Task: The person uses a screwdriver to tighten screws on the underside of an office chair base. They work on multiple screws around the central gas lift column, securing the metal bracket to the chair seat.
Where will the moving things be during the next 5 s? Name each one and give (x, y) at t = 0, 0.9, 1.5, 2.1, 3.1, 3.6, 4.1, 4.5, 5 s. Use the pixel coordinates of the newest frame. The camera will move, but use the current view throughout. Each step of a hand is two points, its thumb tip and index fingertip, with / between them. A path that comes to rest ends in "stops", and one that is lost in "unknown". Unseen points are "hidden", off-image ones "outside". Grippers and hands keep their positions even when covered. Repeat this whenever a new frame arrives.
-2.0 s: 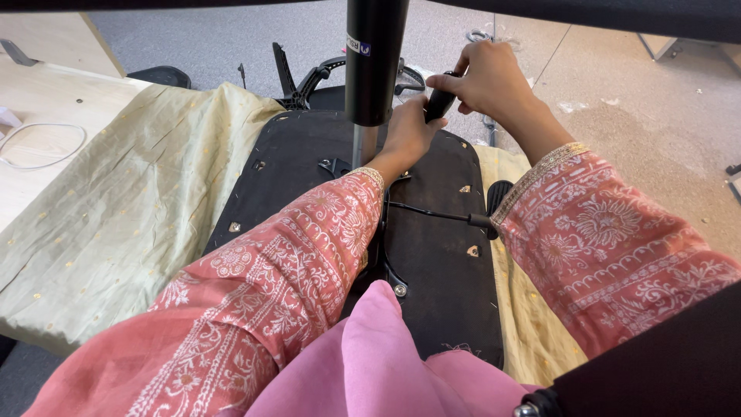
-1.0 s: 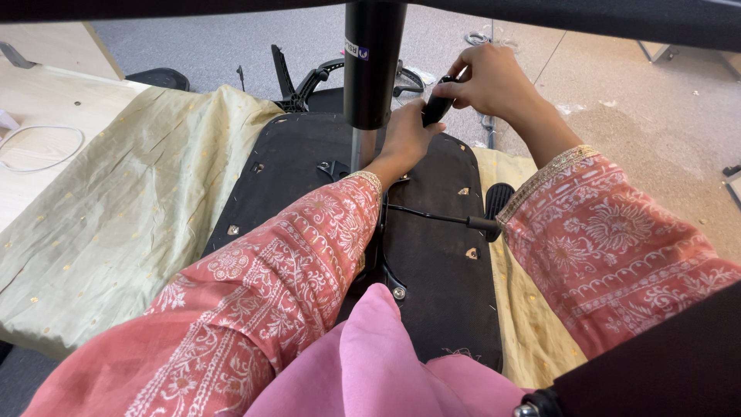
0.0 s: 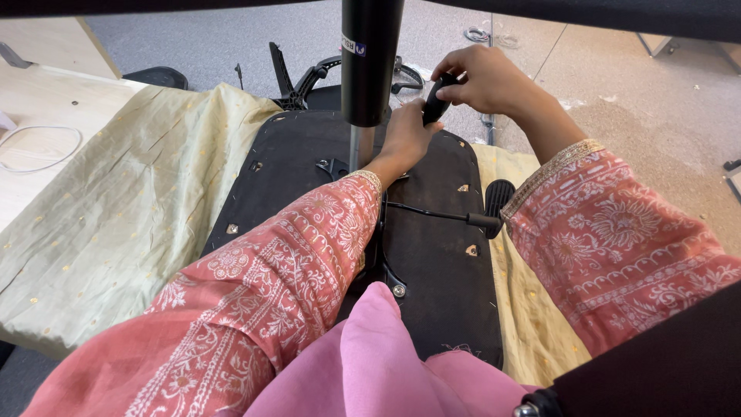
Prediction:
right hand: (437, 93)/(438, 74) (431, 94)/(443, 70) (438, 93)/(445, 76) (445, 93)/(441, 72) (429, 88)/(461, 86) (432, 89)/(462, 95) (429, 96)/(466, 103) (427, 96)/(458, 97) (430, 97)/(454, 93)

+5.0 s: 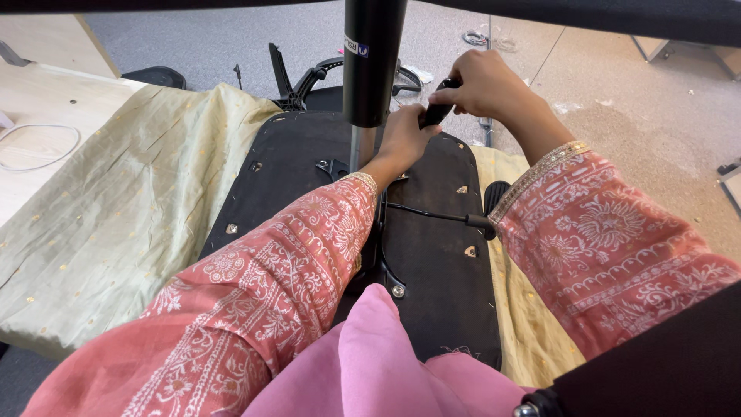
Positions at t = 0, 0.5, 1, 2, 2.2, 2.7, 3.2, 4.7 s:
right hand: (431, 100)/(454, 96) (440, 104)/(428, 81) (439, 100)/(445, 88) (426, 109)/(437, 85) (443, 104)/(430, 82) (429, 97)/(456, 98) (419, 96)/(457, 99) (431, 97)/(448, 84)

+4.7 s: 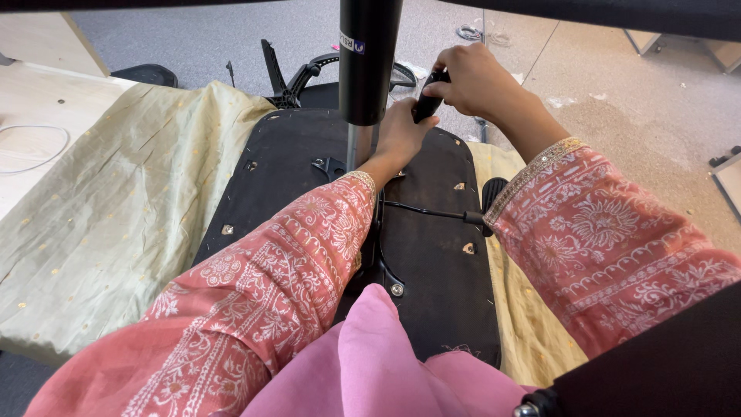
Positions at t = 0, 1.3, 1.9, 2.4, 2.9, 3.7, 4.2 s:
left hand: (435, 118)/(420, 113) (437, 119)/(422, 112) (435, 120)/(422, 113) (437, 122)/(427, 118) (438, 125)/(429, 119) (441, 127)/(430, 124) (439, 128)/(428, 128)
right hand: (427, 91)/(444, 77) (419, 82)/(457, 91) (432, 97)/(425, 86) (424, 94)/(447, 95) (428, 98)/(434, 86) (428, 97)/(449, 104) (428, 86)/(443, 106)

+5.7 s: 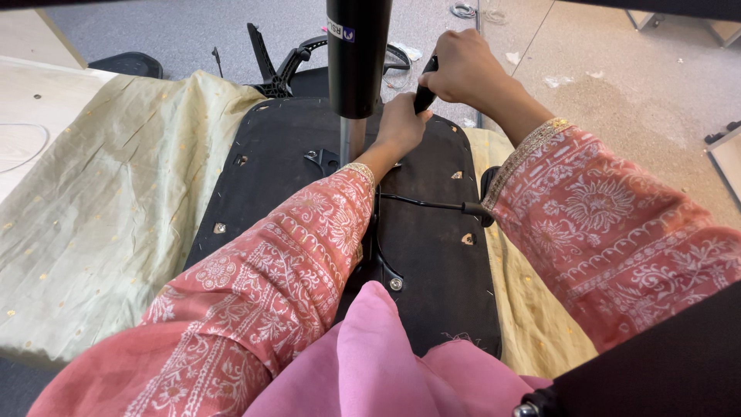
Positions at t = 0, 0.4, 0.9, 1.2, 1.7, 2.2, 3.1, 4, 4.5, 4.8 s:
black-handled screwdriver: (421, 102) (415, 101) (416, 101) (417, 104) (417, 103) (415, 116) (494, 163) (509, 286) (516, 290) (517, 288)
left hand: (431, 110)/(421, 107) (425, 111)/(414, 108) (426, 113)/(415, 106) (431, 112)/(418, 107) (428, 112)/(417, 109) (415, 129)/(408, 118) (312, 251)/(312, 246) (320, 290)/(309, 270) (415, 309)/(413, 283) (414, 311)/(412, 281)
right hand: (429, 81)/(453, 76) (419, 83)/(440, 73) (421, 95)/(426, 74) (419, 89)/(436, 74) (412, 82)/(443, 68) (415, 83)/(446, 68) (521, 158)/(538, 165) (546, 273)/(558, 289) (551, 278)/(565, 295) (553, 278)/(565, 293)

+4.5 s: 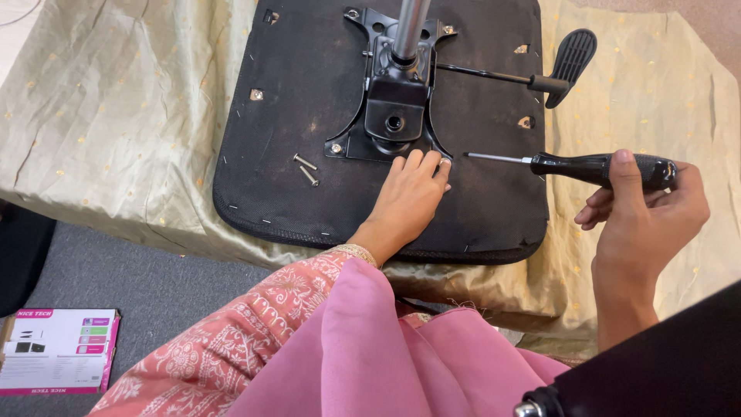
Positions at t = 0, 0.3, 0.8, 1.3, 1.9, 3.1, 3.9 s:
black-handled screwdriver: (572, 167) (575, 164) (580, 155) (576, 141) (566, 127) (587, 131) (604, 145)
long silver screw: (304, 161) (304, 161) (304, 161) (304, 160) (297, 159) (296, 163) (354, 126)
left hand: (446, 188)/(448, 160) (444, 190)/(446, 158) (441, 193)/(441, 173) (295, 155)/(290, 155) (315, 162)/(292, 152) (299, 170)/(288, 173) (366, 124)/(360, 123)
right hand: (622, 152)/(631, 173) (625, 152)/(632, 170) (633, 138)/(645, 156) (634, 123)/(644, 138) (620, 107)/(633, 122) (624, 111)/(652, 124) (639, 133)/(666, 139)

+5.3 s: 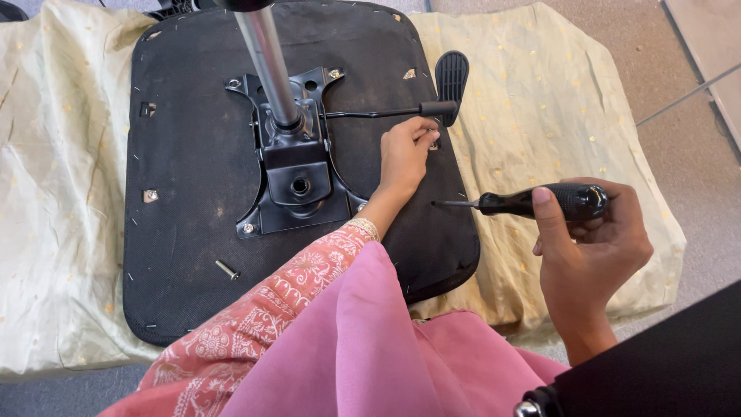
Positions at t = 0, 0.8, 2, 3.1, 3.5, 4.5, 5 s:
black-handled screwdriver: (519, 203) (514, 196) (505, 66) (502, 60) (493, 57) (485, 51) (484, 52)
left hand: (436, 131)/(434, 125) (440, 138)/(441, 128) (439, 140)/(436, 133) (440, 139)/(438, 132) (440, 139)/(438, 132) (442, 145)/(435, 130) (511, 51)/(487, 32)
right hand: (544, 189)/(564, 193) (540, 181)/(559, 186) (512, 23)/(540, 20) (514, 14)/(537, 20) (502, 26)/outside (486, 6)/(537, 8) (486, 11)/(544, 4)

